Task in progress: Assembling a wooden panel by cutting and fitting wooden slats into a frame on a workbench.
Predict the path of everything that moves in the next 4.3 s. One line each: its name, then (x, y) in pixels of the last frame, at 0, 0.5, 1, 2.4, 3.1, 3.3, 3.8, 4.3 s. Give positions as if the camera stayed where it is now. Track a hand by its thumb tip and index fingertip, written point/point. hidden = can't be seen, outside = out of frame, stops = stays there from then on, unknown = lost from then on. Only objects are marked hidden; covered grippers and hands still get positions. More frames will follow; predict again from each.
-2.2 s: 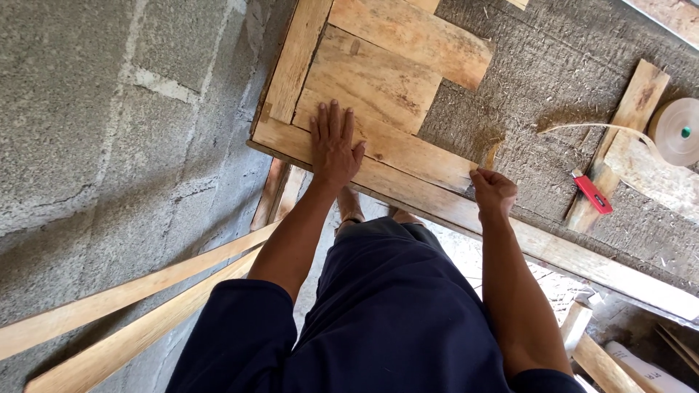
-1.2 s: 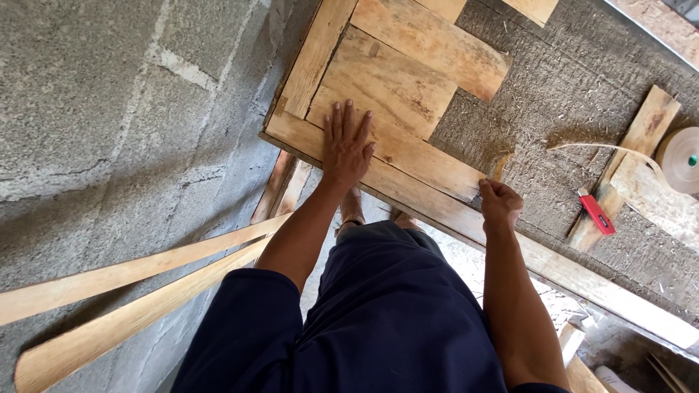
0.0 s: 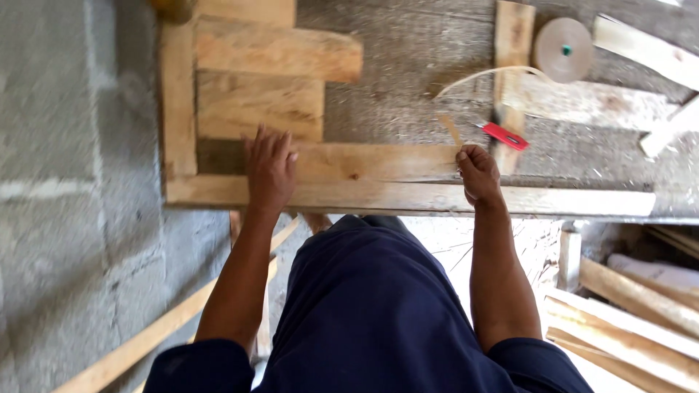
long pale wooden slat: (355, 162) (403, 138) (454, 75) (375, 89) (380, 88) (380, 88) (386, 79) (426, 130)
red utility knife: (503, 135) (503, 135) (503, 135) (503, 135) (482, 136) (478, 140) (462, 145) (497, 142)
short strip of brown paper tape: (451, 129) (532, 129) hidden (535, 113) (530, 119) stops
left hand: (295, 155)/(289, 134) (315, 172)/(314, 170) (390, 159)/(391, 157) (366, 167)/(364, 162) (355, 168)/(358, 158) (357, 166)/(358, 158) (380, 158)/(366, 130) (402, 157)/(415, 143)
right hand: (460, 153)/(459, 153) (520, 153)/(510, 145) (425, 163)/(420, 158) (535, 139)/(546, 134) (467, 154)/(476, 136) (468, 149)/(472, 142) (435, 155)/(438, 149) (457, 132)/(450, 120)

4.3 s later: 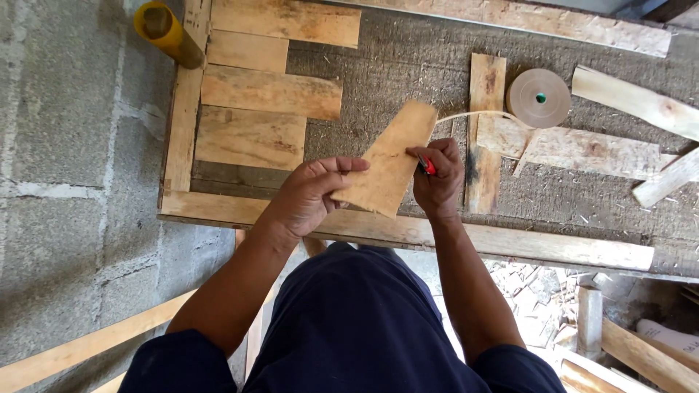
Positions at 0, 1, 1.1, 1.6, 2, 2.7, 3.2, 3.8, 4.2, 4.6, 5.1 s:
long pale wooden slat: (393, 156) (371, 136) stops
red utility knife: (428, 166) (408, 111) (404, 103) (382, 76) hidden hidden (382, 65) (381, 79) (379, 82) (381, 87) (382, 94)
left hand: (345, 178)/(363, 166) (369, 179)/(352, 141) (367, 184)/(355, 153) (372, 196)/(376, 147) stops
right hand: (421, 159)/(411, 147) (403, 127)/(405, 118) (403, 122)/(407, 100) (393, 98)/(389, 66) (391, 100)/(387, 63) (391, 96)/(384, 61) (394, 97)/(387, 65) (399, 103)/(387, 70) (393, 112)/(387, 76) (397, 113)/(386, 84) (400, 117)/(388, 89)

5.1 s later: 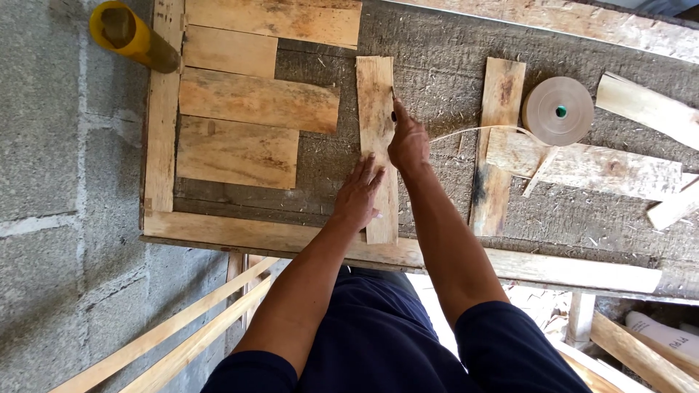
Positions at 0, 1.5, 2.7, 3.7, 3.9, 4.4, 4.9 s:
red utility knife: (394, 114) (394, 142) (396, 167) (405, 174) (399, 160) (398, 162) (398, 169)
right hand: (411, 133)/(399, 100) (412, 166)/(399, 131) (408, 183)/(400, 157) (414, 185)/(406, 162) (407, 172)/(404, 151) (406, 173)/(402, 152) (408, 180)/(400, 158)

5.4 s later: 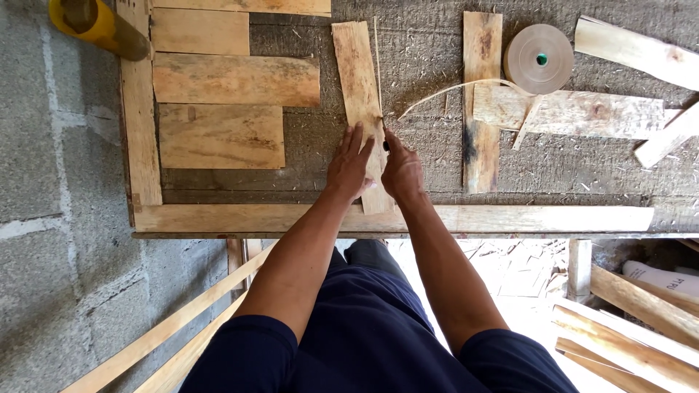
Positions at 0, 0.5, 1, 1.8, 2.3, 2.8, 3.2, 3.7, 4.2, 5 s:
red utility knife: (386, 143) (391, 145) (390, 154) (394, 168) (396, 181) (397, 190) (400, 197) (404, 211) (417, 158) (402, 55)
short thin wood sliver: hidden hidden hidden hidden hidden hidden hidden (432, 174) (449, 166) (449, 166)
left hand: (371, 186)/(372, 133) (371, 186)/(372, 135) (370, 186)/(373, 134) (372, 184)/(374, 134) (373, 185)/(373, 133) (373, 187)/(372, 132) (374, 183)/(373, 131) (372, 184)/(371, 131) (372, 185)/(370, 134) (375, 174)/(356, 160)
right hand: (397, 152)/(388, 130) (399, 154)/(392, 134) (399, 163)/(389, 143) (402, 176)/(395, 154) (404, 189)/(397, 169) (405, 201)/(399, 179) (408, 210)/(402, 188) (412, 226)/(407, 204) (415, 179)/(404, 169) (385, 80)/(389, 83)

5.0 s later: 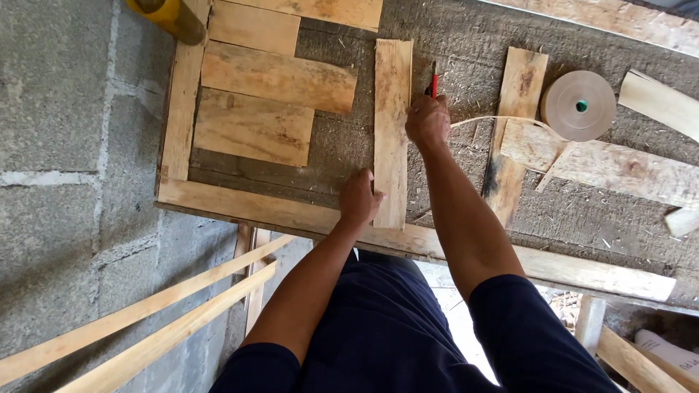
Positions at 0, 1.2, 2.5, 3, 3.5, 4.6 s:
red utility knife: (433, 86) (406, 157) (422, 180) (447, 194) (449, 159) (485, 119)
long thin wood sliver: (412, 79) (412, 79) (412, 79) (412, 79) (412, 79) (445, 125)
left hand: (386, 196)/(370, 179) (377, 183)/(391, 168) (366, 190)/(389, 167) (366, 184)/(364, 172) (367, 188)/(363, 175) (387, 175)/(372, 159)
right hand: (411, 108)/(415, 110) (416, 171)/(413, 144) (428, 199)/(425, 175) (432, 205)/(446, 207) (441, 175)/(443, 177) (467, 126)/(472, 124)

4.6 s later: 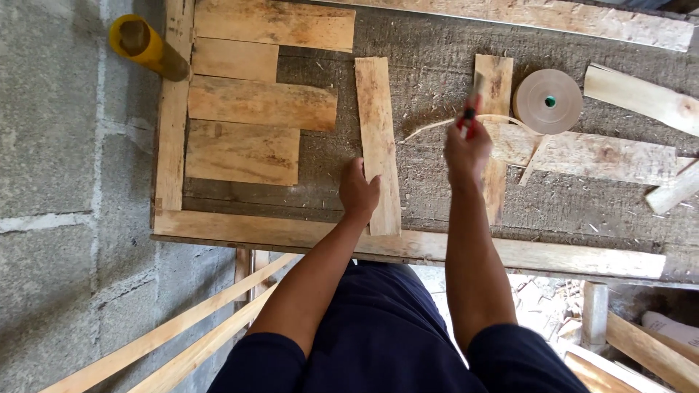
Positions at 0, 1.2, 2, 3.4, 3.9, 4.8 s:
long pale wooden slat: (378, 145) (386, 151) (364, 167) (341, 188) stops
red utility knife: (469, 115) (639, 307) (511, 200) (438, 195) (436, 193) (434, 189)
long thin wood sliver: (431, 124) (674, 312) hidden hidden hidden hidden
left hand: (381, 178)/(364, 165) (408, 194)/(373, 148) (340, 186)/(354, 153) (412, 191)/(424, 178) (409, 191)/(425, 175) (410, 190)/(430, 173)
right hand: (453, 124)/(457, 121) (622, 299)/(638, 307) (505, 202)/(508, 200) (443, 204)/(443, 183) (442, 205)/(443, 181) (437, 200)/(443, 178)

